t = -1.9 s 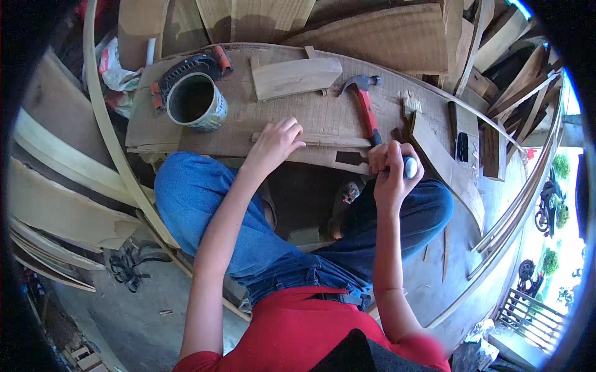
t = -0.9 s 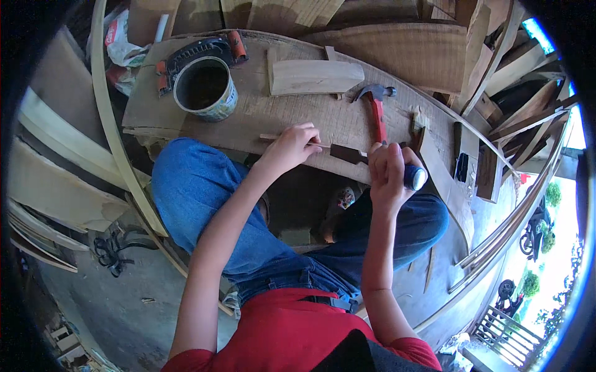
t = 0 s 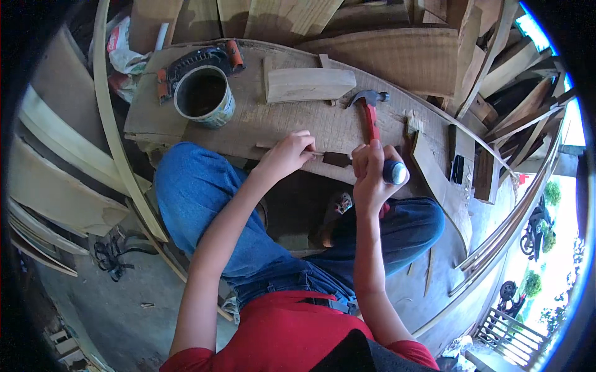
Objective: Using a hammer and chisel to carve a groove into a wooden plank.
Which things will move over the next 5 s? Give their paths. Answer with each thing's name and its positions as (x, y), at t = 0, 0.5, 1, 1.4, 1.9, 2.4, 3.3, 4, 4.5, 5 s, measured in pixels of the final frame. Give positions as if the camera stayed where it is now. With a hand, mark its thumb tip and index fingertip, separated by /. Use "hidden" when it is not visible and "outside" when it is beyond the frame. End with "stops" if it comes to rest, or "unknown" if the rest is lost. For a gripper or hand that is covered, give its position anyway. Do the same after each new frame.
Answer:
blue-handled chisel: (368, 166) (363, 156) (356, 141) (343, 146) (311, 147) (297, 137) (306, 127) (322, 128) (303, 121) (311, 126)
red and black claw hammer: (372, 132) (372, 132) (380, 142) (374, 136) (375, 144) stops
thin wooden strip: (314, 153) (325, 154) (325, 154) (325, 154) (324, 150) (317, 144) (314, 145) (315, 144) (316, 147) (308, 142)
left hand: (313, 157)/(310, 151) (378, 164)/(391, 127) (386, 150)/(381, 145) (370, 138)/(352, 151) (339, 139)/(325, 151) (311, 114)/(296, 136) (314, 106)/(295, 123) (349, 127)/(322, 135) (316, 96)/(297, 116) (330, 101)/(310, 120)
right hand: (376, 140)/(372, 166) (344, 134)/(350, 150) (364, 145)/(379, 131) (363, 128)/(376, 125) (328, 158)/(328, 148) (325, 159)/(326, 150) (319, 163)/(323, 150) (321, 164)/(324, 153) (320, 163)/(324, 151) (337, 148)/(345, 136)

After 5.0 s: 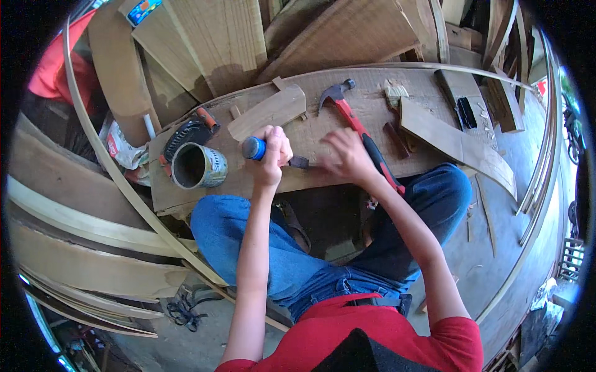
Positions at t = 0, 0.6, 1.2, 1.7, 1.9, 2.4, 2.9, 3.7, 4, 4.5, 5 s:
blue-handled chisel: (272, 155) (283, 150) (322, 136) (323, 138) (324, 140) (321, 140) (327, 139) (332, 131) (335, 138) (330, 137) (248, 151)
red and black claw hammer: (360, 132) (366, 134) (449, 164) (389, 177) (474, 172) (383, 193) (491, 170) (520, 235) (460, 201) (520, 253) (400, 134)
left hand: (276, 127)/(270, 151) (318, 132)/(308, 147) (339, 131)/(330, 140) (339, 136)/(329, 142) (348, 135)/(337, 140) (339, 135)/(330, 144) (345, 135)/(336, 141) (349, 134)/(342, 135) (350, 140)/(342, 143) (345, 140)/(337, 144) (258, 123)/(255, 151)
right hand: (326, 154)/(327, 140) (370, 110)/(371, 114) (418, 184)/(411, 187) (389, 182)/(395, 166) (459, 177)/(438, 160) (384, 189)/(391, 185) (479, 178)/(462, 191) (438, 229)/(442, 212) (436, 206)/(432, 213) (449, 272)/(480, 245) (378, 112)/(388, 115)

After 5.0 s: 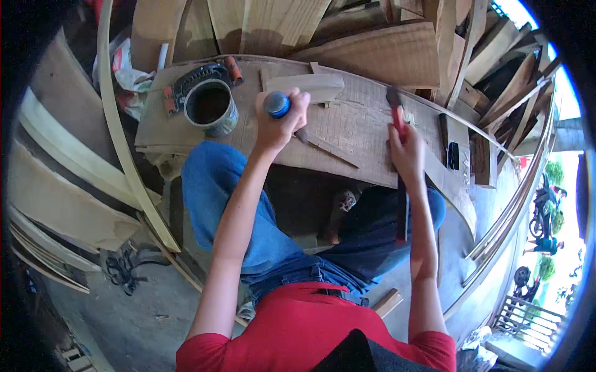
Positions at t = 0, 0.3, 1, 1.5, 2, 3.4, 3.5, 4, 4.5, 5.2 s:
blue-handled chisel: (285, 114) (262, 124) (278, 126) (298, 126) (301, 126) (309, 129) (310, 131) (321, 120) (326, 126) (348, 131)
red and black claw hammer: (402, 151) (367, 141) (368, 142) (368, 142) (368, 142) (368, 142) (368, 142) (368, 142) (369, 144) (454, 192)
left hand: (307, 93)/(291, 117) (278, 101)/(267, 126) (286, 102)/(272, 125) (303, 106)/(287, 126) (305, 107)/(289, 125) (336, 115)/(319, 134) (337, 117)/(320, 135) (353, 120)/(335, 132) (348, 117)/(329, 131) (366, 129)/(354, 133)
right hand: (390, 127)/(396, 133) (356, 124)/(368, 123) (330, 163)/(332, 159) (329, 160)/(330, 155) (328, 161)/(331, 156) (328, 163)/(331, 158) (330, 163)/(333, 158) (329, 164)/(332, 157) (360, 132)/(367, 129) (450, 204)/(431, 208)

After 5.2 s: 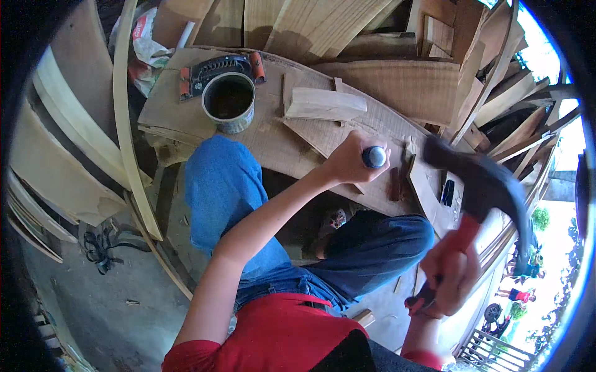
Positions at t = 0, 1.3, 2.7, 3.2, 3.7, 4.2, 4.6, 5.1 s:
blue-handled chisel: (372, 157) (366, 152) (313, 136) (323, 144) (322, 142) (329, 141) (328, 137) (335, 138)
red and black claw hammer: (461, 237) (488, 237) (382, 170) stops
thin wooden strip: (322, 154) (322, 154) (328, 154) (334, 165) (337, 155) (346, 159) (350, 160) (352, 164)
left hand: (390, 160)/(377, 160) (383, 154)/(370, 158) (327, 112)/(308, 132) (329, 116)/(312, 139) (331, 116)/(314, 136) (335, 116)/(319, 135) (332, 109)/(316, 129) (342, 106)/(327, 124)
right hand: (458, 249)/(438, 248) (480, 247)/(454, 242) (341, 175)/(344, 169) (339, 176)/(341, 171) (338, 171)/(340, 160) (338, 171)/(340, 159) (340, 171)/(341, 161) (332, 170)/(335, 160)

